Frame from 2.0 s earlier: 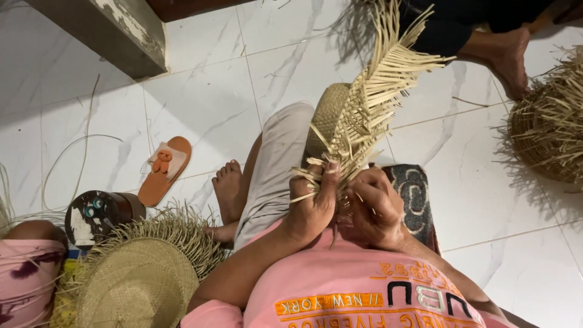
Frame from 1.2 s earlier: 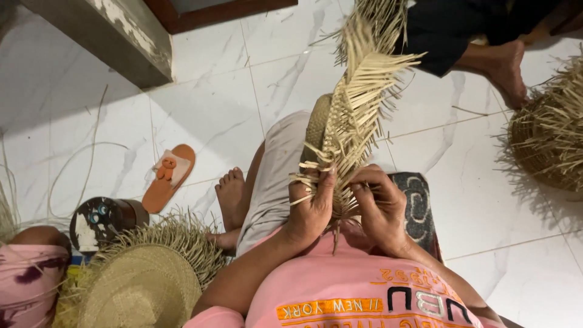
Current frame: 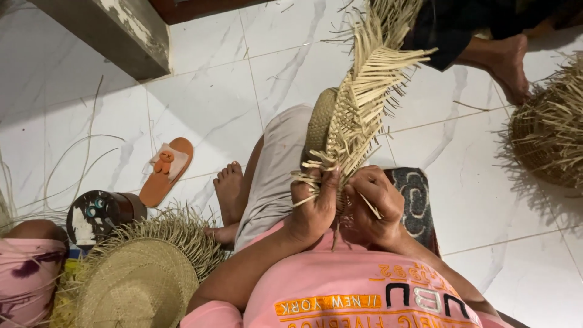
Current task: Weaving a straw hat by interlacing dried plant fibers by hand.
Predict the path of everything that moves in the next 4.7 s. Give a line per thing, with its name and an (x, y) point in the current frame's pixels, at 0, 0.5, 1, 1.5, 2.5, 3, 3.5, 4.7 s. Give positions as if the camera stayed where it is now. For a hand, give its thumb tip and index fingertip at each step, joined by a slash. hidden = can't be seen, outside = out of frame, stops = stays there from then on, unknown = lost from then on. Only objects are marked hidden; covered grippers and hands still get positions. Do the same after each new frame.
left hand: (339, 171)/(340, 178) (340, 173)/(341, 181) (316, 152)/(325, 172) (335, 166)/(336, 160) (339, 166)/(341, 172) (339, 173)/(343, 180) (342, 172)/(341, 171) (335, 173)/(344, 189)
right hand: (345, 188)/(347, 182) (361, 169)/(358, 171) (343, 189)/(339, 189) (347, 186)/(348, 183) (347, 194)/(347, 190) (364, 178)/(360, 175) (341, 196)/(345, 187) (342, 201)/(350, 189)

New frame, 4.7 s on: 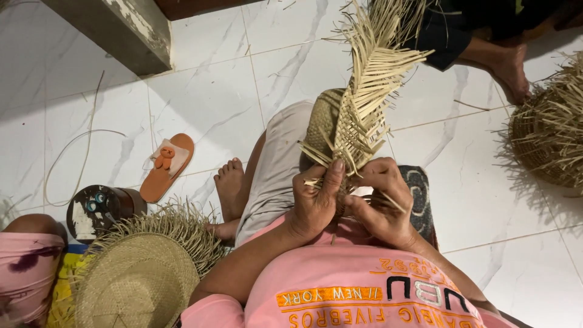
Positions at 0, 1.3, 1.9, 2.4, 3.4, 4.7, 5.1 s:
partly woven straw hat: (353, 116) (369, 93) (364, 110) (362, 110) (366, 110) (362, 111) (360, 111)
left hand: (338, 166)/(347, 183) (339, 160)/(343, 173) (352, 153)/(350, 170) (351, 155)/(348, 177) (350, 158)/(349, 181) (358, 170)/(358, 180) (358, 170)/(353, 168)
right hand: (344, 194)/(352, 182) (357, 181)/(363, 178) (353, 186)/(353, 183) (366, 176)/(364, 174) (362, 179)/(361, 176) (368, 178)/(366, 181) (362, 164)/(360, 166)

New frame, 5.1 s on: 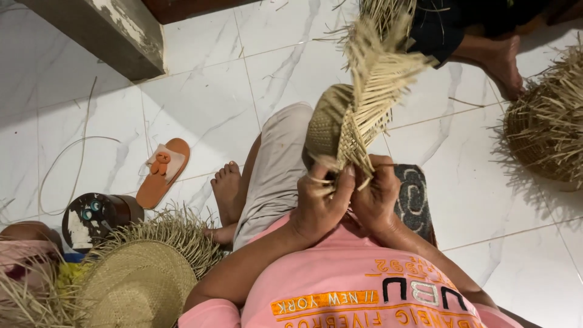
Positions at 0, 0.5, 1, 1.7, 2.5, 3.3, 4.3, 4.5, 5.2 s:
partly woven straw hat: (353, 111) (339, 101) (345, 104) (350, 107) (347, 107) (352, 110) (360, 97) (367, 91) (374, 100)
left hand: (353, 170)/(348, 168) (326, 149)/(334, 169) (332, 146)/(338, 170) (338, 155)/(343, 179) (337, 145)/(341, 152) (350, 171)/(346, 162) (353, 159)/(345, 151) (350, 149)/(356, 155) (361, 153)/(362, 156)
right hand: (358, 164)/(356, 166) (357, 173)/(351, 171) (356, 184)/(352, 184) (353, 177)/(354, 176) (348, 180)/(349, 179) (342, 189)/(344, 187) (356, 160)/(360, 163) (364, 158)/(368, 164) (367, 165)/(367, 163)

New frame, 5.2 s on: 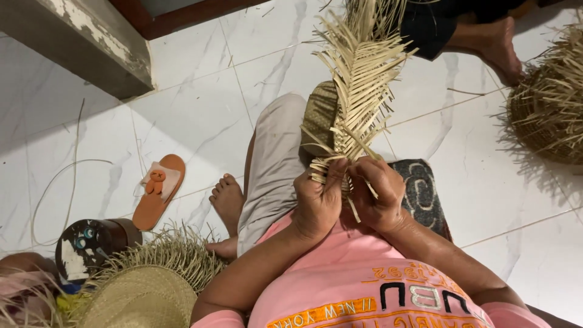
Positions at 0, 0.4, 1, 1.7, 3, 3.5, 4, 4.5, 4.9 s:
left hand: (343, 162)/(346, 164) (350, 166)/(343, 167) (334, 153)/(338, 183) (336, 161)/(341, 186) (341, 164)/(346, 176) (335, 147)/(337, 175) (335, 160)/(339, 191) (333, 161)/(336, 188) (331, 159)/(337, 186)
right hand: (353, 172)/(352, 170) (357, 162)/(356, 157) (342, 187)/(347, 182) (363, 167)/(359, 165) (359, 167)/(358, 167) (357, 179)/(353, 173) (364, 170)/(362, 171) (365, 161)/(359, 160) (351, 182)/(354, 172)

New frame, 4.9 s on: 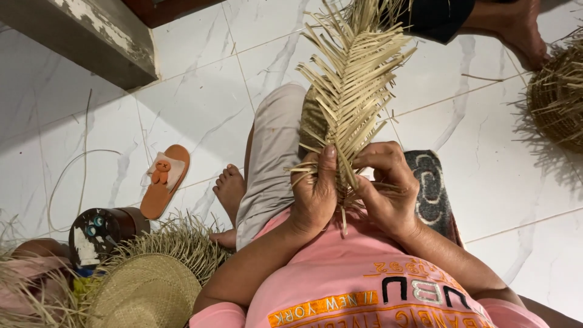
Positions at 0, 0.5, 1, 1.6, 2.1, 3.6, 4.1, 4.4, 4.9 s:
partly woven straw hat: (346, 102) (344, 102) (343, 104) (345, 103) (340, 104) (341, 105) (344, 108) (343, 108) (337, 112)
left hand: (332, 151)/(338, 179) (337, 154)/(339, 183) (352, 160)/(345, 166) (336, 152)/(343, 156) (343, 160)/(347, 165) (335, 159)/(340, 181) (334, 172)/(334, 182) (335, 166)/(345, 182) (344, 168)/(348, 179)
right hand: (352, 174)/(356, 165) (358, 164)/(357, 161) (359, 159)/(355, 154) (348, 178)/(354, 174) (368, 159)/(366, 163) (366, 168)/(360, 164) (360, 174)/(364, 169) (350, 191)/(352, 184) (358, 172)/(357, 174)

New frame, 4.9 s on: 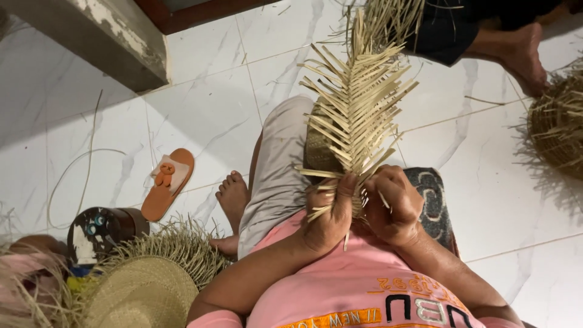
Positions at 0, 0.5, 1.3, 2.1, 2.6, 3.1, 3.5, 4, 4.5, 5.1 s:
partly woven straw hat: (351, 123) (345, 127) (336, 82) (330, 113) (327, 109) (325, 112) stops
left hand: (354, 178)/(357, 189) (345, 173)/(354, 182) (327, 147)/(335, 151) (313, 153)/(325, 175) (348, 173)/(323, 155) (309, 145)/(318, 172) (318, 147)/(319, 171) (307, 144)/(314, 174) (316, 146)/(323, 173) (332, 161)/(334, 184)
right hand: (369, 183)/(368, 185) (367, 164)/(365, 165) (358, 165)/(349, 162) (356, 142)/(349, 147) (347, 144)/(345, 149) (338, 165)/(334, 163) (337, 169)/(329, 166) (341, 168)/(332, 167) (337, 176)/(328, 168) (360, 155)/(353, 158)

